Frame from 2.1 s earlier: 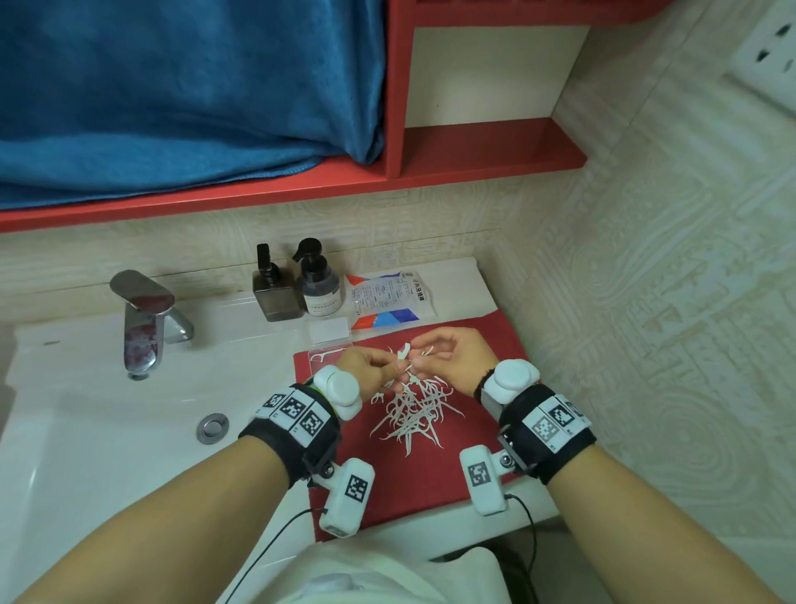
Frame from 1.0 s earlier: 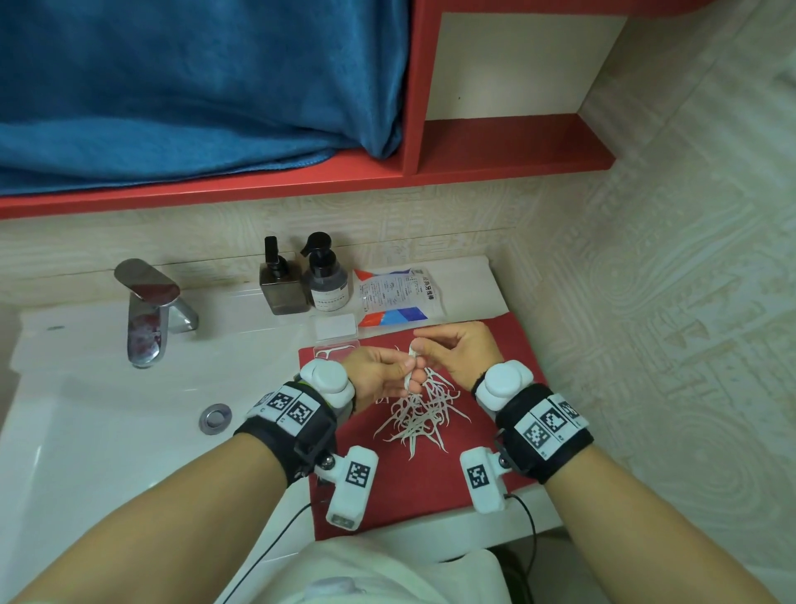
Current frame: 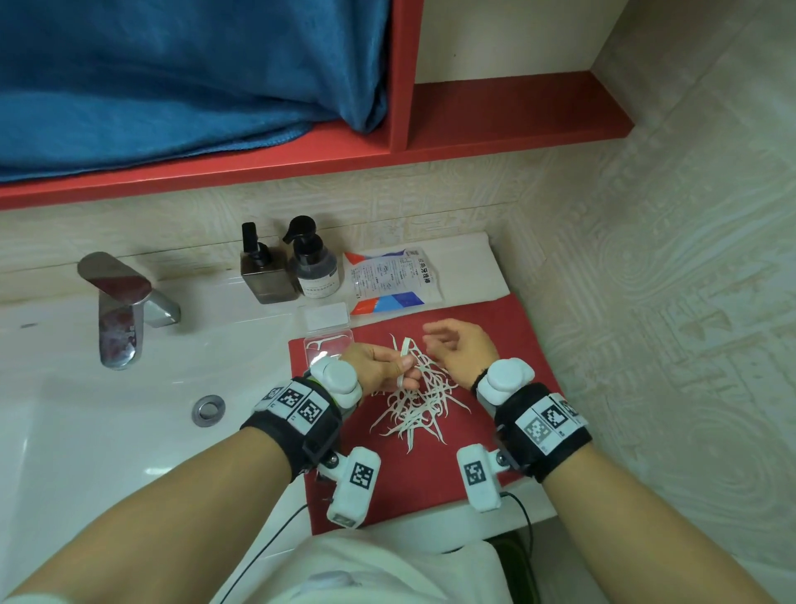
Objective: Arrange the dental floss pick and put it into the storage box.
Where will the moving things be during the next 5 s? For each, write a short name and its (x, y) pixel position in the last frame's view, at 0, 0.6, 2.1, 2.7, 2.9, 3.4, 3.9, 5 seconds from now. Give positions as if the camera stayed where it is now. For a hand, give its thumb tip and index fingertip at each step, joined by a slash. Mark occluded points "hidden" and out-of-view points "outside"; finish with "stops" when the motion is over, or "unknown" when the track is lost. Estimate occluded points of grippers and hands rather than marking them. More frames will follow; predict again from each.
bunch of white floss picks: (403, 359) (400, 356) (385, 385) (392, 378) (393, 379) (394, 384) (377, 371) (385, 385)
left hand: (413, 361)/(415, 367) (411, 357)/(412, 364) (391, 387)/(393, 391) (400, 381)/(403, 385) (403, 381)/(407, 385) (406, 382)/(408, 388) (385, 369)/(387, 378) (394, 379)/(400, 388)
right hand: (429, 343)/(423, 332) (439, 393)/(451, 370) (391, 373)/(394, 367) (396, 364)/(401, 360) (394, 361)/(399, 358) (392, 366)/(395, 352) (405, 403)/(395, 383) (392, 375)/(393, 359)

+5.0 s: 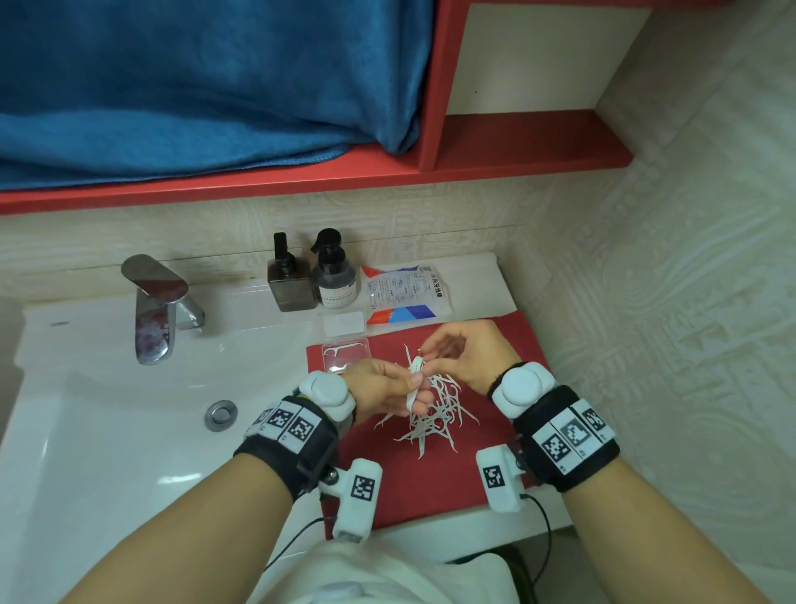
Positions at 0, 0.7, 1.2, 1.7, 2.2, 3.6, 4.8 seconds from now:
bunch of white floss picks: (414, 382) (418, 384) (407, 363) (413, 367) (412, 371) (446, 399) (431, 385)
left hand: (424, 378)/(430, 386) (431, 383)/(435, 387) (414, 365)/(414, 377) (424, 368)/(423, 379) (419, 372)/(419, 381) (457, 405)/(461, 409) (441, 387)/(440, 396)
right hand: (423, 372)/(424, 355) (423, 364)/(424, 354) (436, 387)/(427, 381) (442, 399)/(428, 397) (432, 405)/(427, 403) (459, 389)/(457, 377) (467, 398)/(464, 388)

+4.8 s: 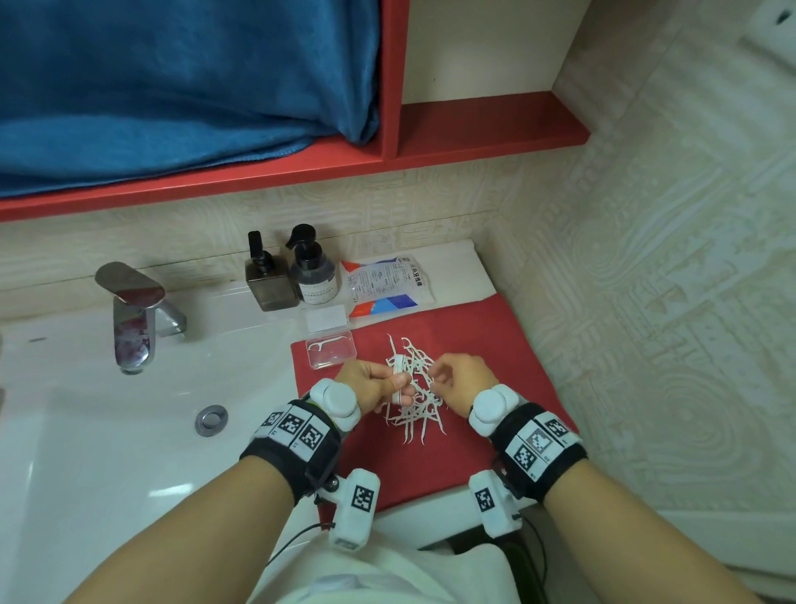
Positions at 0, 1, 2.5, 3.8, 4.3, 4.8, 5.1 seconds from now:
bunch of white floss picks: (398, 377) (394, 378) (311, 339) (299, 335) (317, 330) (365, 341) (400, 350)
left hand: (407, 377)/(408, 386) (400, 379)/(398, 389) (341, 368)/(349, 380) (303, 350)/(310, 369) (328, 361)/(310, 344) (367, 362)/(351, 346) (392, 370)/(378, 352)
right hand: (433, 387)/(429, 378) (430, 393)/(426, 381) (337, 361)/(333, 353) (327, 364)/(328, 358) (342, 355)/(345, 345) (378, 355)/(385, 346) (406, 369)/(414, 355)

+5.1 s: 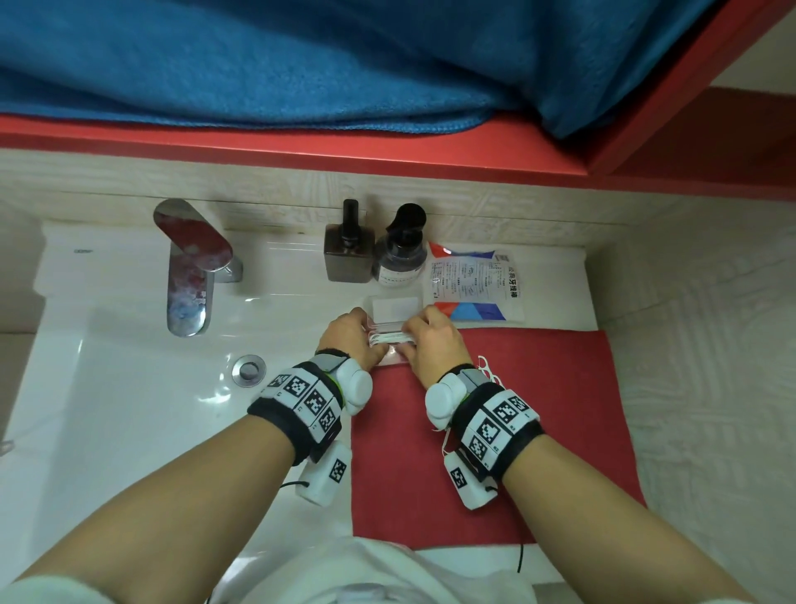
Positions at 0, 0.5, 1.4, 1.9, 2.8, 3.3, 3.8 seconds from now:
bunch of white floss picks: (391, 336) (397, 322) (341, 336) (306, 344) stops
bunch of white floss picks: hidden hidden hidden hidden (415, 335) (396, 313) (387, 315)
left hand: (386, 346)/(370, 327) (388, 329)/(370, 309) (382, 308)/(381, 307) (407, 341)/(403, 344) (415, 336)/(414, 338) (401, 305)/(405, 317) (384, 312)/(385, 318)
right hand: (401, 345)/(409, 329) (407, 326)/(415, 310) (467, 336)/(452, 312) (447, 364)/(444, 356) (424, 330)/(424, 330) (410, 321)/(408, 316) (450, 337)/(437, 333)

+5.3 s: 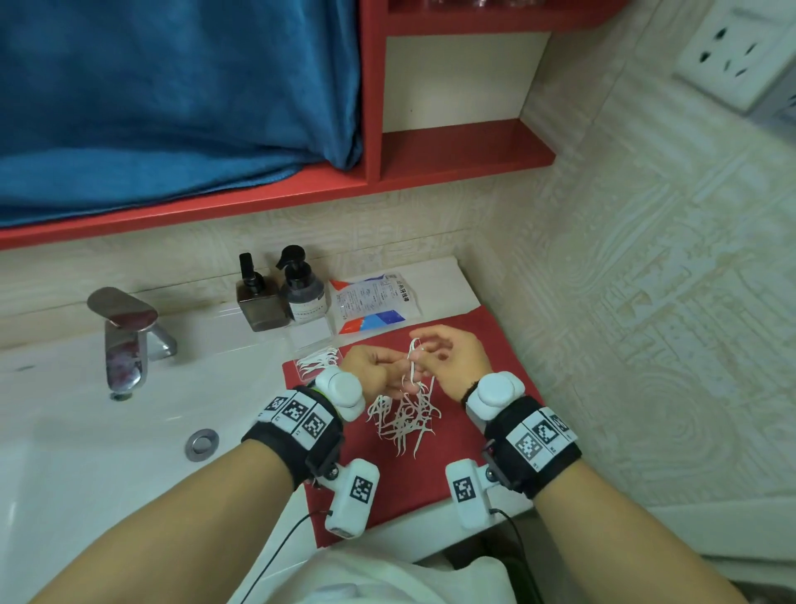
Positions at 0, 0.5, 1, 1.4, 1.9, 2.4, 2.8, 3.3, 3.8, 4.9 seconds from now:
bunch of white floss picks: (412, 361) (414, 360) (402, 377) (392, 374) (391, 367) (383, 365) (382, 362) (384, 352) (390, 352) (376, 349)
left hand: (409, 364)/(415, 366) (417, 360)/(424, 358) (409, 370)/(418, 377) (397, 365)/(406, 371) (395, 361)/(401, 366) (388, 361)/(394, 366) (386, 358)/(392, 363) (387, 349)/(396, 351) (396, 352)/(402, 353) (381, 350)/(384, 351)
right hand: (412, 357)/(408, 338) (418, 347)/(417, 330) (412, 358)/(408, 347) (448, 378)/(425, 365) (454, 373)/(449, 374) (432, 369)/(424, 367) (426, 361)/(418, 361) (420, 365)/(410, 360) (407, 373)/(403, 352) (398, 340)/(397, 332)

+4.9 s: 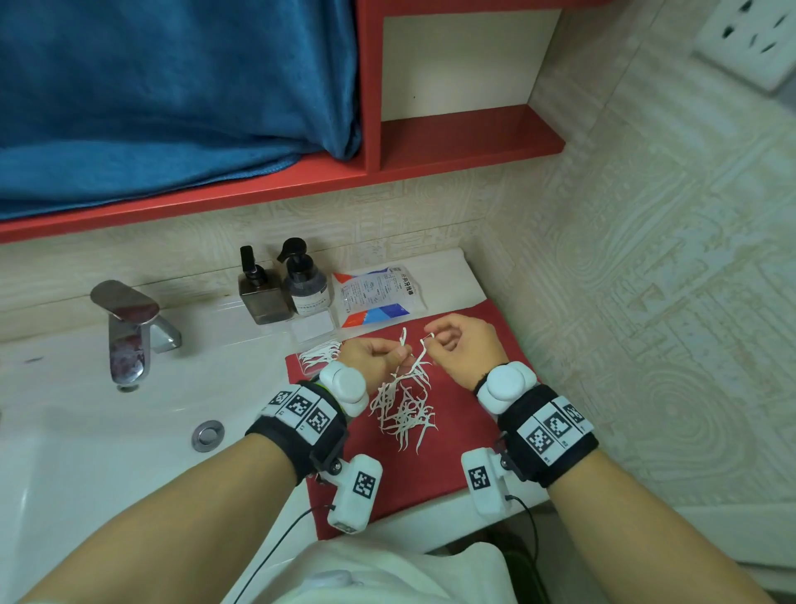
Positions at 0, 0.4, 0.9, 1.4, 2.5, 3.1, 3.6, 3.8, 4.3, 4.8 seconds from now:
bunch of white floss picks: (402, 349) (419, 357) (415, 366) (409, 356) (397, 342) (405, 339) (407, 362) (419, 374) stops
left hand: (407, 350)/(410, 352) (420, 358)/(427, 361) (422, 365)/(428, 370) (415, 355)/(420, 364) (405, 342)/(411, 347) (411, 339)/(414, 341) (413, 364)/(418, 369) (423, 375)/(428, 381) (431, 371)/(436, 373) (431, 369)/(438, 373)
right hand: (426, 341)/(426, 333) (419, 345)/(423, 337) (414, 349)/(416, 337) (427, 338)/(422, 325) (437, 344)/(440, 344) (411, 359)/(410, 343) (412, 361)/(412, 343) (420, 360)/(416, 351) (428, 355)/(427, 340) (420, 352)/(414, 339)

